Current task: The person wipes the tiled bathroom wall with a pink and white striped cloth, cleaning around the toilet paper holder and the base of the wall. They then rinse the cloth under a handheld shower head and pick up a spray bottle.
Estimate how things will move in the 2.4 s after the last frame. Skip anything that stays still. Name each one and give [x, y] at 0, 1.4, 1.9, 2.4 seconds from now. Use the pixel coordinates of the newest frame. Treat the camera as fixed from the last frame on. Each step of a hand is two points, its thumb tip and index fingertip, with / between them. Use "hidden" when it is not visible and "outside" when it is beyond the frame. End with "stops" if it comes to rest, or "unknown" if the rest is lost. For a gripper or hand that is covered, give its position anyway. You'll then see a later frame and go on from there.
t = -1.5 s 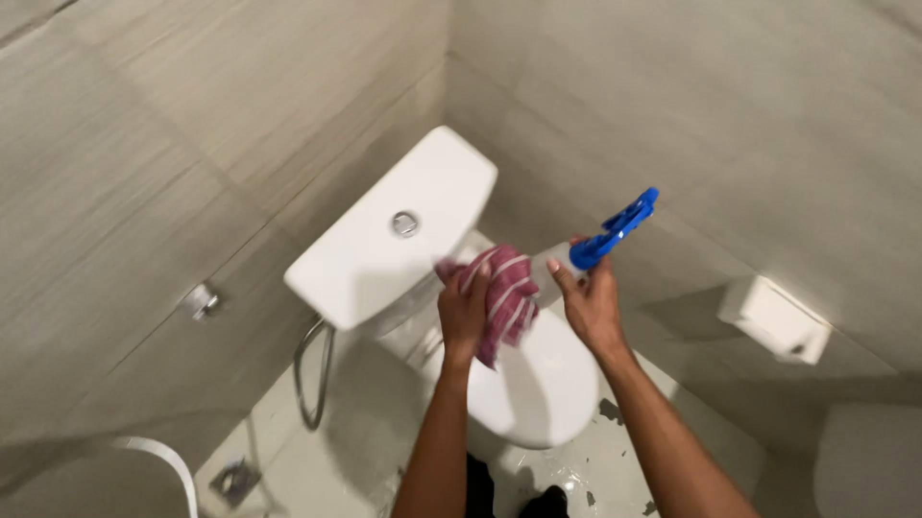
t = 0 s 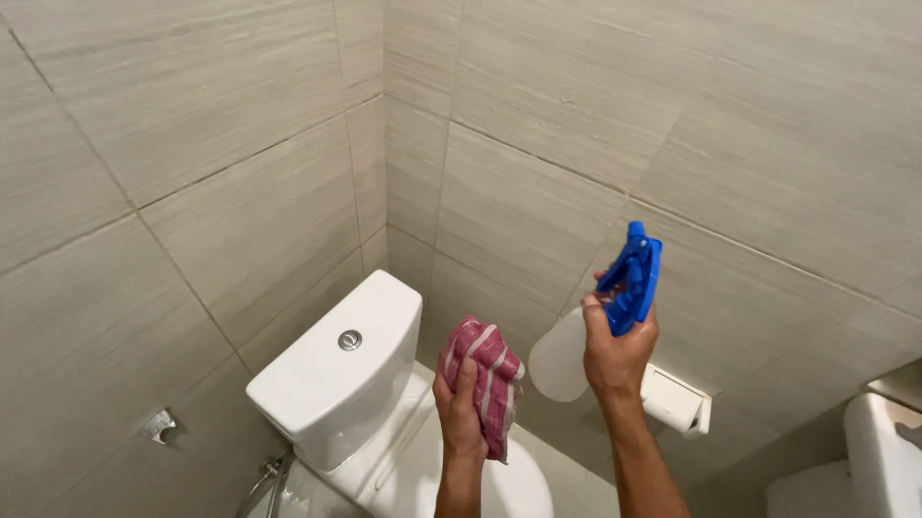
pink and white striped cloth: [487, 377] [418, 411] [402, 386] [495, 235]
spray bottle with blue trigger: [602, 319] [558, 358] [542, 336] [600, 268]
left hand: [468, 357]/[469, 330] [394, 393]/[405, 362] [355, 375]/[396, 350] [471, 210]/[480, 199]
right hand: [596, 299]/[615, 273] [544, 336]/[561, 320] [527, 316]/[547, 302] [584, 239]/[598, 229]

